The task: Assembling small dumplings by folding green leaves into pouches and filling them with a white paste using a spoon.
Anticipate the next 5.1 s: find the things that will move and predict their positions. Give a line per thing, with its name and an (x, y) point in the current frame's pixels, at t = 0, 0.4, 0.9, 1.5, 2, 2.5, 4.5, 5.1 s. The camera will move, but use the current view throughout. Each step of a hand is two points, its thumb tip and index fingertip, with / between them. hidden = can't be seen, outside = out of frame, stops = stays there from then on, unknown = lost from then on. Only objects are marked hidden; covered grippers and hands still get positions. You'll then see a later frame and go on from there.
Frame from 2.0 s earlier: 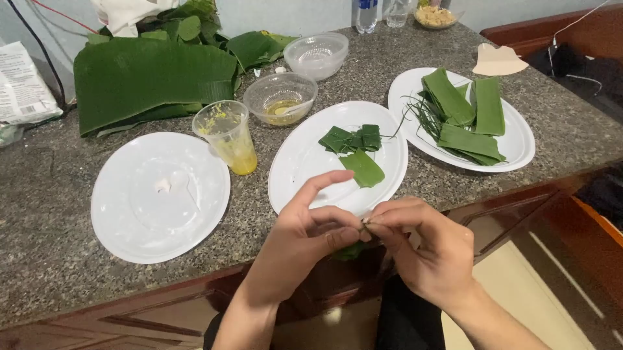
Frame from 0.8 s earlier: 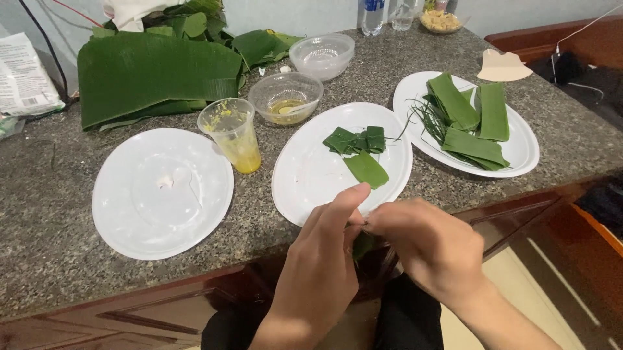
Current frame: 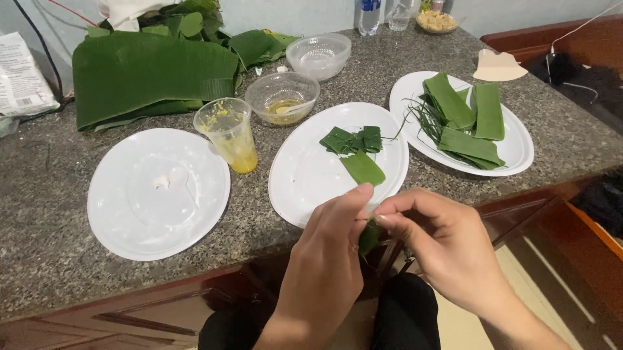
folded green leaf packet: (369, 238) (377, 245) (369, 244) (355, 222) (358, 216) (356, 200) hidden hidden
small flat banana leaf piece: (363, 168) (363, 168) (363, 168) (363, 168) (363, 168) (363, 168) (356, 165) (332, 174)
left hand: (356, 226)/(364, 192) (369, 229)/(389, 211) (359, 231)/(369, 220) (319, 218)/(338, 215) (327, 215)/(337, 214) (357, 208)/(338, 184) (351, 180)/(361, 172) (325, 201)/(328, 187)
right hand: (385, 217)/(379, 216) (391, 221)/(377, 232) (387, 211)/(388, 234) (391, 207)/(386, 217) (391, 199)/(387, 207) (383, 190)/(370, 187) unknown

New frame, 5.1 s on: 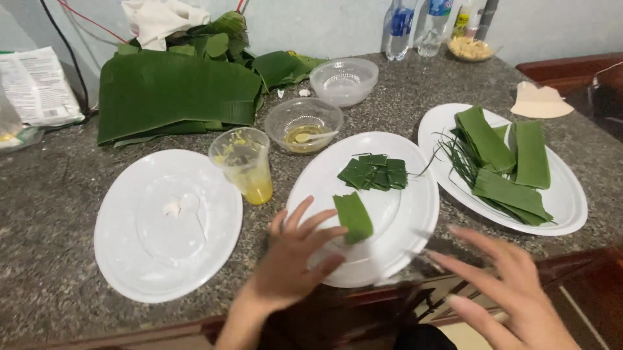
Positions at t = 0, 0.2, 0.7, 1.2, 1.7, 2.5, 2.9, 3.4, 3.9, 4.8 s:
small flat banana leaf piece: (352, 216) (352, 216) (339, 212) (316, 203) stops
small piece of white dough: (172, 207) (172, 207) (172, 207) (172, 207) (172, 207) (172, 207) (167, 199) (168, 200) (164, 213) (155, 240)
white plastic spoon: (194, 209) (194, 209) (194, 209) (185, 209) (176, 210) (192, 193) (183, 195) (178, 199) (171, 211) (166, 233)
left hand: (345, 256)/(348, 234) (343, 269)/(345, 229) (341, 279)/(333, 237) (325, 279)/(337, 237) (310, 328)/(312, 279) (141, 190)/(145, 177) (152, 211)/(160, 194) (152, 209)/(162, 197) (146, 210)/(159, 196) (115, 192)/(123, 169)
right hand: (452, 301)/(438, 255) (359, 253)/(355, 213) (346, 235)/(344, 213) (372, 247)/(353, 220) (171, 228)/(191, 223) (192, 202)/(183, 178) (183, 194)/(187, 192) (189, 205)/(182, 204) (168, 222)/(172, 219) (174, 233)/(150, 235)

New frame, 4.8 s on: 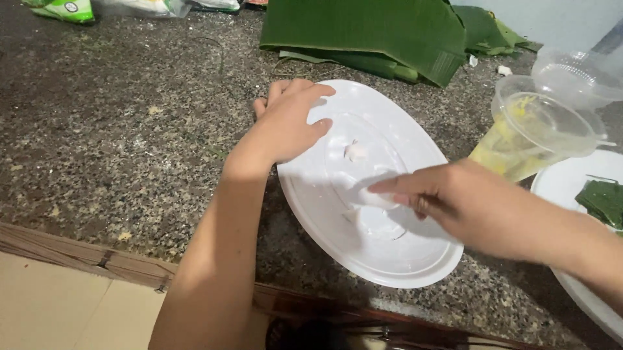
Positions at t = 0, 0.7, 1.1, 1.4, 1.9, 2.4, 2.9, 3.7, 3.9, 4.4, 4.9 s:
small piece of white dough: (362, 199) (356, 224) (374, 203) (382, 195) (379, 198) (383, 195) (378, 202) stops
white plastic spoon: (375, 195) (363, 223) (382, 199) (391, 192) (388, 193) (397, 193) (388, 198) (411, 178) (395, 184) (387, 182) (377, 182)
left hand: (329, 122)/(336, 95) (312, 138)/(332, 114) (313, 139)/(330, 117) (373, 178)/(394, 104) (366, 210)/(400, 129) (360, 186)/(384, 168) (376, 191)/(388, 171) (349, 179)/(395, 181) (345, 172)/(380, 187) (342, 167)/(375, 175) (346, 168)/(363, 181)
right hand: (416, 207)/(368, 194) (382, 240)/(353, 217) (398, 213)/(379, 188) (410, 199)/(382, 184) (404, 188)/(379, 204) (420, 201)/(387, 187) (401, 220)/(371, 213) (436, 195)/(415, 176) (422, 209)/(397, 185) (423, 203)/(386, 187) (421, 201)/(385, 188)

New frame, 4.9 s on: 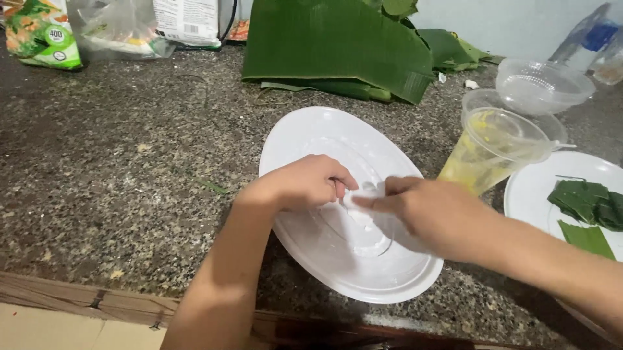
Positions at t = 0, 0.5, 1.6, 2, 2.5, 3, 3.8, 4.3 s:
small piece of white dough: (360, 215) (362, 212) (365, 209) (364, 212) (395, 200) outside (601, 258) (586, 259)
white plastic spoon: (357, 200) (380, 209) (377, 182) stops
left hand: (327, 190)/(345, 201) (339, 207)/(373, 190) (366, 195)/(368, 197) (364, 196)/(364, 200) (399, 183)/(400, 191) outside (572, 279)/(581, 246) (578, 282)/(603, 241)
right hand: (399, 216)/(365, 206) (423, 221)/(378, 208) (389, 210)/(385, 203) (379, 202)/(378, 203) (416, 188)/(418, 195) outside (615, 243)/(611, 257) (589, 235)/(591, 246)

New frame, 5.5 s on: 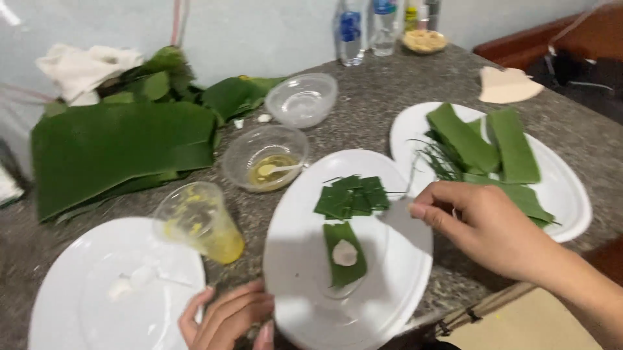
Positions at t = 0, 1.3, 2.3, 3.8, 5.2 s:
clear plastic cup of yellow filling: (201, 224) (201, 224) (234, 331) (213, 235) (212, 238)
white plastic spoon with yellow smears: hidden (204, 208) (236, 316) (350, 223) (366, 236)
left hand: (272, 314)/(277, 304) (231, 334)/(219, 298) outside/(200, 311) (225, 263)/(166, 234) (337, 280)/(340, 257)
right hand: (412, 211)/(414, 222) (172, 210)/(184, 213) (225, 345)/(212, 338) (397, 207)/(396, 201) (397, 226)/(395, 219)

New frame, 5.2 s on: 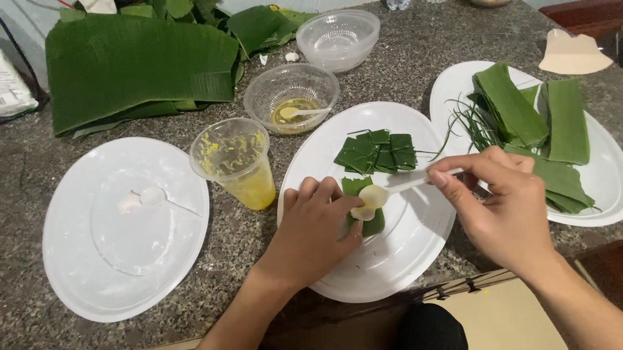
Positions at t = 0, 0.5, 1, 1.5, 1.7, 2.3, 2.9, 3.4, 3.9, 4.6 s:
white plastic spoon with yellow smears: (391, 190) (394, 190) (393, 188) (392, 189) (393, 191) (406, 186) (241, 196) (166, 103) (228, 169) (228, 169)
left hand: (357, 226)/(362, 206) (351, 227)/(360, 212) (358, 224)/(368, 211) (351, 222)/(363, 205) (353, 226)/(367, 214) (351, 234)/(358, 227) (320, 275)/(327, 239) (255, 306)/(259, 276) (326, 254)/(331, 229) (333, 178)/(336, 142)
right hand: (435, 180)/(433, 172) (437, 181)/(436, 173) (435, 180)/(435, 173) (435, 181)/(436, 172) (437, 181)/(435, 174) (459, 167)/(456, 165) (264, 199)/(267, 189) (170, 92)/(172, 93) (347, 131)/(348, 139) (383, 184)/(375, 163)

